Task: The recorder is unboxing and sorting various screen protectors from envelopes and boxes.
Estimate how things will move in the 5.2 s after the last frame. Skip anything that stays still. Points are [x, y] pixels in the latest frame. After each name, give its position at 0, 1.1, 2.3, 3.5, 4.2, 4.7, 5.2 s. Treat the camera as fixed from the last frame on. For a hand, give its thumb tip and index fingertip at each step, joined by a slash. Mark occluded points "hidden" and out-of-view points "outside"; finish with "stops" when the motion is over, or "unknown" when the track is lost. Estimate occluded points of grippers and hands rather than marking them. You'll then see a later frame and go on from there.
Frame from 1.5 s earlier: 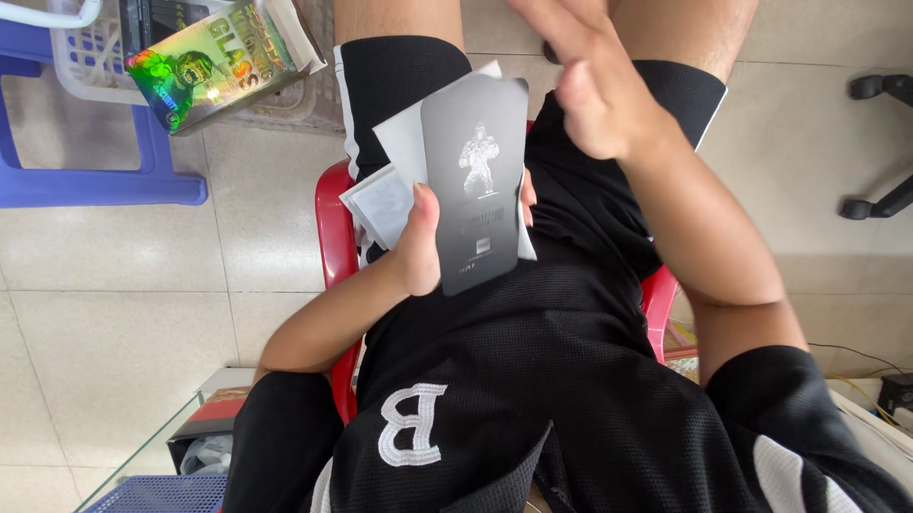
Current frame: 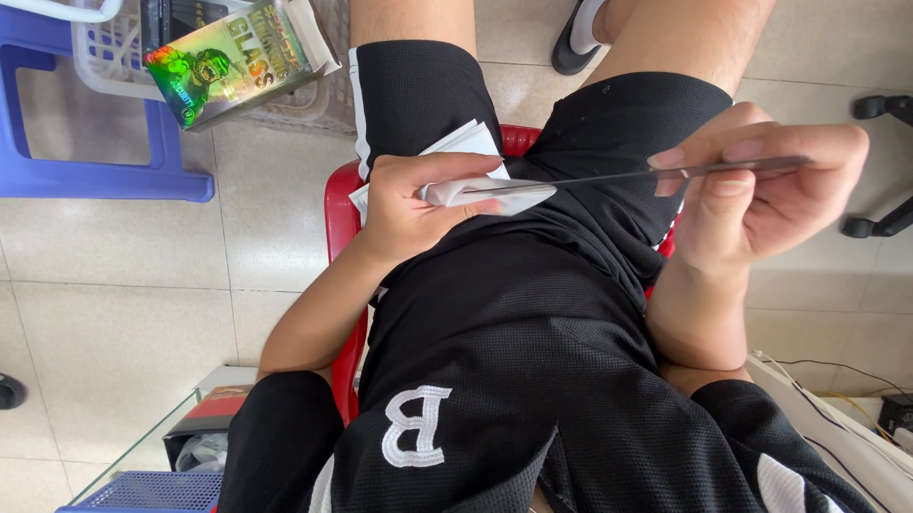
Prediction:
dark screen protector with armored figure print: [642, 174] [494, 76] hidden hidden hidden hidden hidden
white protective sleeve: [492, 197] [477, 131] [465, 11] outside hidden hidden hidden
green holographic King Kong Glass box: [235, 63] [235, 63] [235, 63] outside outside [287, 42] [262, 64]
stack of sleeved screen protectors: [456, 148] [456, 249] stops
left hand: [495, 206]/[491, 164] [488, 129]/[486, 113] [335, 167]/[295, 48] [452, 35]/outside [404, 61]/outside [334, 87]/outside [315, 95]/[248, 22]
right hand: [737, 175]/[769, 143] [530, 94]/[518, 63] outside [534, 0]/outside [476, 131]/[480, 95] [473, 184]/[472, 154] [469, 178]/[455, 138]

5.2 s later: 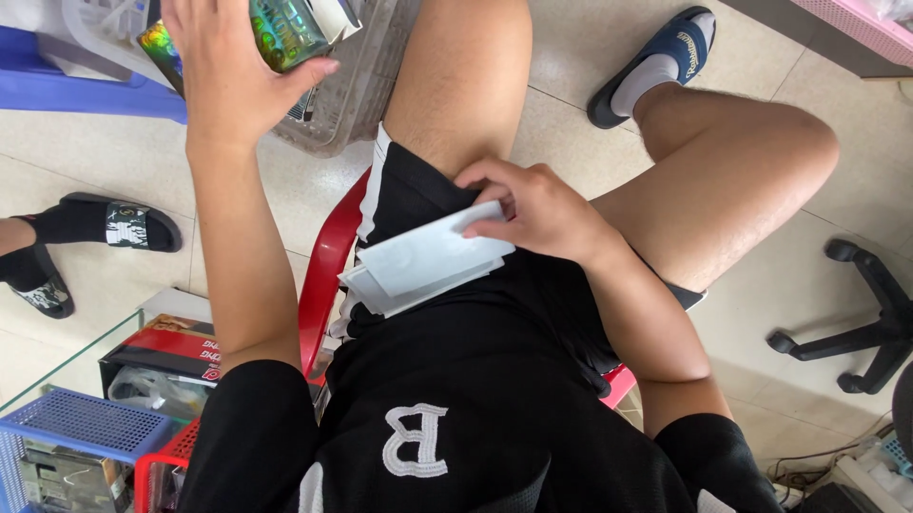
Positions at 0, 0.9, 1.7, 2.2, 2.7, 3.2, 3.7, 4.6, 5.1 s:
green holographic King Kong Glass box: [268, 31] [237, 34] stops
white protective sleeve: [434, 249] [499, 213] [528, 192] [521, 196] [528, 191] [517, 146] [488, 106] [440, 56] [457, 46]
black screen protector with gorilla print: hidden hidden [571, 166] [573, 163] [648, 133] [692, 109] [524, 154] [482, 118] [489, 118]
left hand: [326, 74]/outside [524, 255]/[571, 192] [510, 252]/[554, 207] [519, 256]/[575, 192] [526, 242]/[570, 198] [513, 193]/[567, 165] [462, 162]/[548, 167] [414, 76]/[503, 103] [432, 72]/[516, 132]
right hand: [468, 237]/[466, 189] [560, 201]/[608, 163] [603, 166]/[605, 160] [595, 168]/[593, 163] [737, 108]/[717, 102] [816, 72]/[791, 75] [607, 82]/[599, 75] [442, 296]/[412, 184] [499, 230]/[471, 95]

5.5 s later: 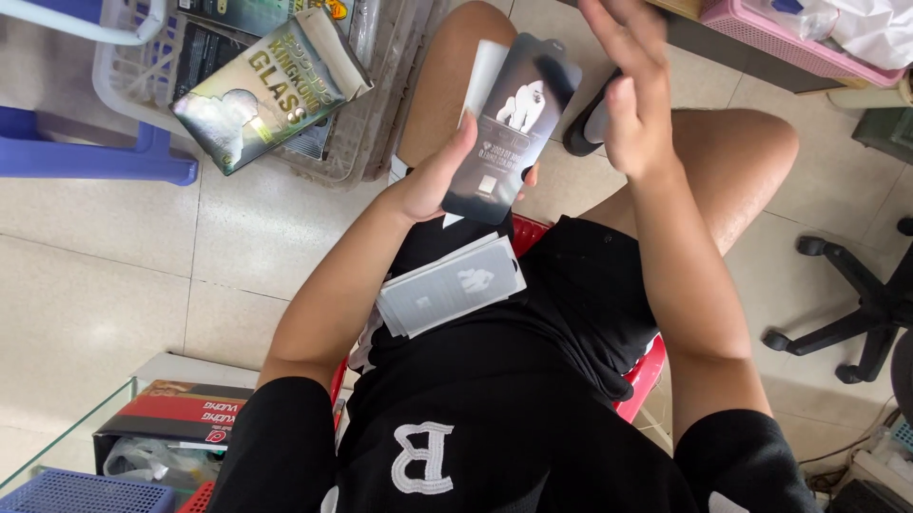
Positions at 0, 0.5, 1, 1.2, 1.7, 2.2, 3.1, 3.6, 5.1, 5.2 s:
white protective sleeve: [482, 83] [493, 155] [498, 184] [528, 215] [546, 245] [543, 238] [559, 227] [576, 215] [585, 213] [584, 216]
black screen protector with gorilla print: [511, 131] [528, 171] [619, 191] [715, 246] [716, 296] [727, 316] [703, 277] [618, 281] [608, 278] [606, 279]
left hand: [462, 108]/[537, 148] [491, 143]/[534, 140] [511, 183]/[511, 165] [513, 206]/[511, 205] [524, 247]/[531, 215] [539, 243]/[538, 214] [529, 210]/[529, 205] [555, 223]/[548, 199] [561, 230]/[555, 217] [561, 231]/[552, 218]
right hand: [595, 87]/[580, 10] [545, 159]/[557, 111] [669, 182]/[716, 133] [762, 265]/[840, 225] [838, 322]/[894, 294] [819, 319]/[880, 264] [720, 266]/[720, 260] [613, 301]/[613, 268] [598, 282]/[599, 246] [596, 282]/[596, 249]

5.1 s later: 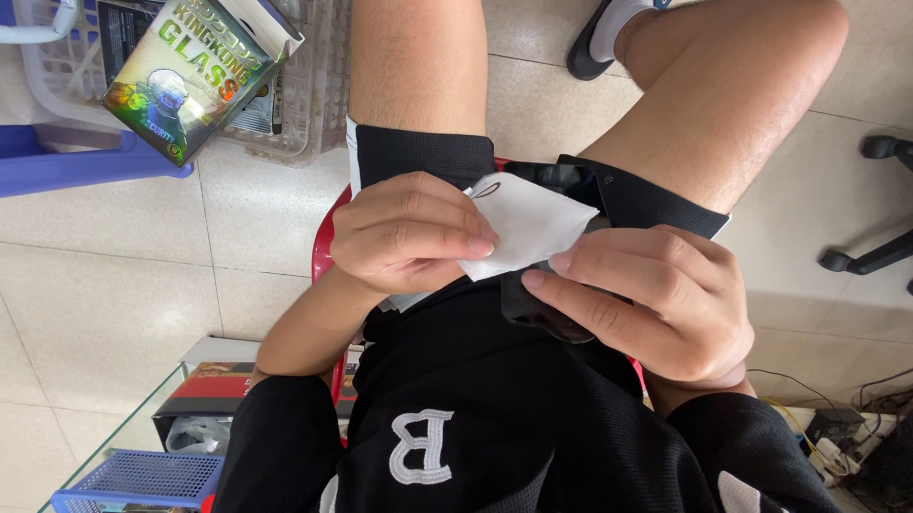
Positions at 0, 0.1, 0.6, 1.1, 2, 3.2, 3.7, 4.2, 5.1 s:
white protective sleeve: [525, 224] [525, 227] [517, 220] [518, 225] [494, 296] [524, 245] [532, 280] [510, 306] [520, 302]
black screen protector with gorilla print: [549, 305] [546, 307] [552, 306] [541, 309] [537, 333] [546, 298] [694, 337] [685, 286] [695, 220]
left hand: [503, 242]/[483, 237] [504, 242]/[482, 238] [500, 245]/[467, 228] [505, 248]/[472, 241] [484, 276]/[492, 295] [502, 299]/[481, 285] [486, 322]/[491, 306] [493, 320]/[490, 312] [513, 291]/[517, 239]
right hand: [543, 305]/[534, 271] [540, 306]/[530, 276] [546, 304]/[538, 271] [557, 307]/[535, 273] [536, 321]/[527, 303] [548, 310]/[539, 280] [869, 300]/[845, 270] [758, 281]/[775, 247] [743, 201]/[795, 132]

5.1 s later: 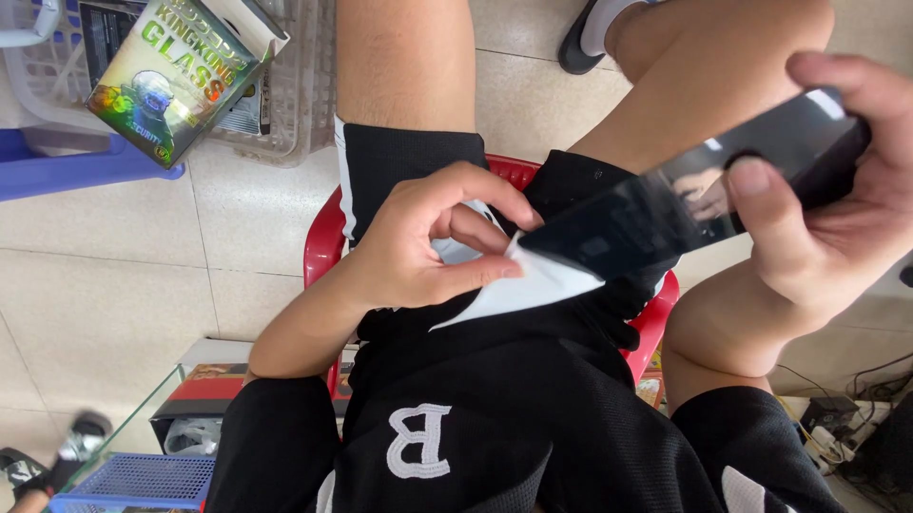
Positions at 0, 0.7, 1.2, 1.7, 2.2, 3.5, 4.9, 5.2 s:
white protective sleeve: [521, 285] [524, 233] [520, 224] [519, 220] [513, 208] [512, 206] [496, 184] [496, 166]
black screen protector with gorilla print: [692, 192] [665, 154] [669, 154] [688, 159] [650, 155] [606, 153] [569, 234] [569, 234]
left hand: [513, 275]/[517, 221] [518, 223]/[515, 139] [509, 202]/[510, 153] [503, 188]/[497, 148] [499, 182]/[491, 151] [519, 214]/[508, 196] [504, 182]/[497, 151] [507, 191]/[508, 124]
right hand: [739, 170]/[788, 100] [703, 142]/[739, 56] [709, 140]/[754, 51] [733, 131]/[795, 60] [675, 142]/[740, 72] [616, 149]/[692, 93] [509, 229]/[505, 177] [531, 176]/[529, 165]

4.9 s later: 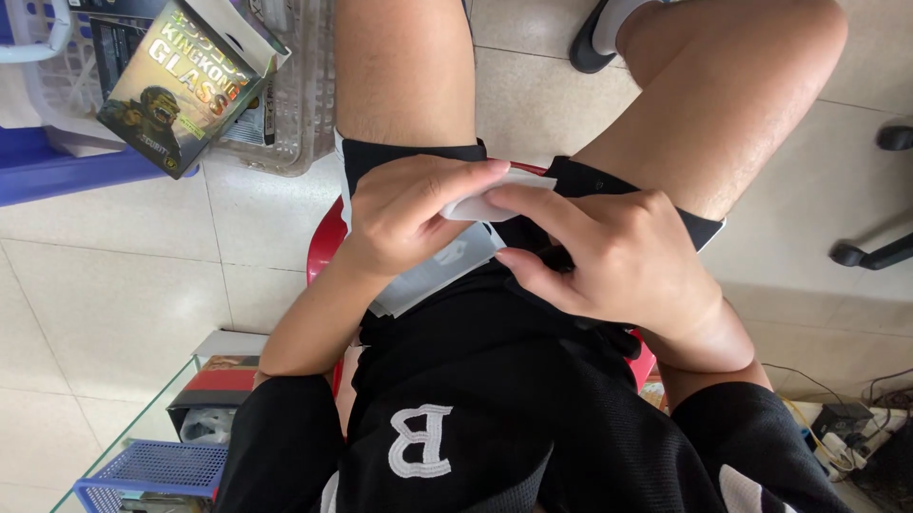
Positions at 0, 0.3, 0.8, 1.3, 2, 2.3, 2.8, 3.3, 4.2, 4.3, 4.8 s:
white protective sleeve: [492, 198] [493, 178] [486, 166] [492, 143] [486, 157] [487, 156] [408, 206] [424, 253] [416, 287] [426, 300] [434, 309]
left hand: [501, 194]/[493, 166] [505, 202]/[506, 136] [446, 171]/[441, 158] [457, 152]/[446, 152] [442, 165]/[442, 159] [433, 155]/[432, 155] [383, 240]/[381, 184] [419, 266]/[416, 244] [426, 352]/[405, 309] [425, 336]/[405, 305] [410, 331]/[389, 314]
right hand: [505, 245]/[501, 192] [529, 190]/[527, 179] [539, 244]/[548, 182] [532, 158]/[515, 137] [531, 153]/[530, 127] [582, 144]/[592, 144] [496, 243]/[500, 225] [468, 285]/[466, 240] [478, 301]/[448, 281] [480, 308]/[443, 284] [492, 317]/[466, 290]

